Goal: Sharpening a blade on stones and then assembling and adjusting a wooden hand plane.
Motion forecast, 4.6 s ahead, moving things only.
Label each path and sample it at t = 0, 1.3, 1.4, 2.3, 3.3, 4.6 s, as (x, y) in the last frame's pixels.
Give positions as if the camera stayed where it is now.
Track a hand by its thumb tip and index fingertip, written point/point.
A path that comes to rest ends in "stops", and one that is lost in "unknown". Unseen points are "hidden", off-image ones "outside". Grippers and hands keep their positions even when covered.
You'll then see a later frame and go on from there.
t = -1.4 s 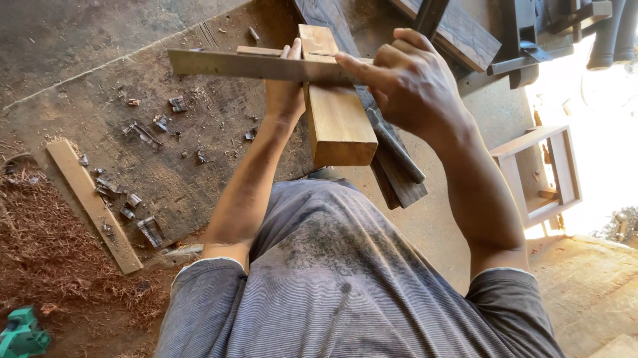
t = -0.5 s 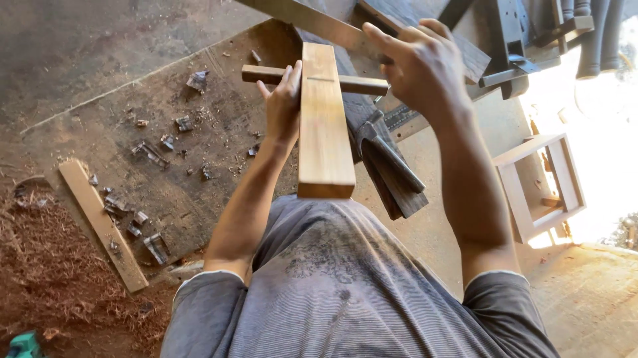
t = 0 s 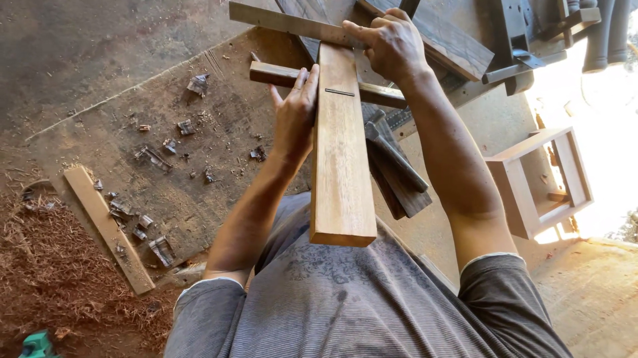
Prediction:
wooden hand plane with cross handle: (341, 141) (339, 121) (339, 120) (331, 112) (328, 110) (329, 106)
metal try square with black handle: (317, 30) (303, 61) (303, 62) (283, 94) (294, 54) hidden
left hand: (325, 101)/(316, 74) (320, 87)/(316, 82) (321, 87)/(315, 81) (311, 86)/(292, 61) (312, 82)/(293, 59) (313, 80)/(292, 54)
right hand: (367, 47)/(346, 23) (366, 70)/(344, 54) (363, 73)/(344, 55) (361, 89)/(335, 80) (360, 66)/(336, 43) (379, 55)/(371, 30)

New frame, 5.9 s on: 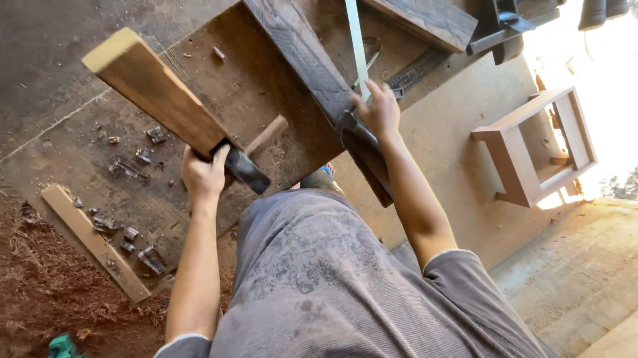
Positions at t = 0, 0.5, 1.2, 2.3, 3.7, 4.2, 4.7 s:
wooden hand plane with cross handle: (179, 111) (245, 115) (298, 91) (318, 134) (304, 86) (333, 65) (381, 39)
metal try square with black handle: (358, 48) (342, 62) (342, 62) (342, 62) (342, 62) hidden hidden
claw hammer: (361, 134) (363, 143) (323, 183) (358, 203) (298, 187) (306, 205) (373, 254)
left hand: (226, 147)/(210, 139) (266, 159)/(244, 142) (312, 133)/(293, 110) (309, 102)/(295, 69) (312, 112)/(275, 57) (340, 64)/(312, 14) (390, 41)/outside
right hand: (353, 98)/(368, 81) (364, 148)/(374, 142) (336, 180)/(341, 169) (352, 199)/(347, 201) (341, 169)/(351, 159) (349, 199)/(385, 170) (373, 188)/(418, 170)

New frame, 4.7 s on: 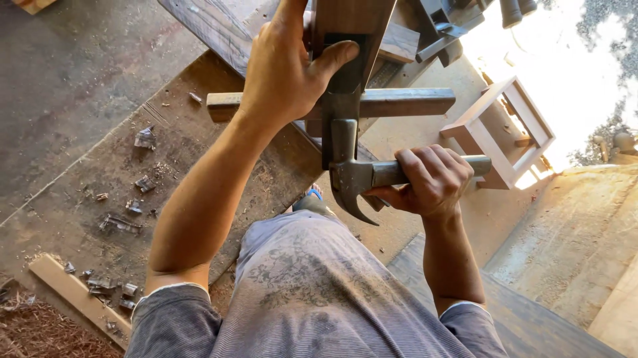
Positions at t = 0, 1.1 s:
wooden hand plane with cross handle: (345, 48) (317, 55)
claw hammer: (387, 173) (335, 175)
left hand: (353, 48)/outside (325, 51)/(290, 15)
right hand: (366, 179)/(402, 154) (329, 192)/(339, 157)

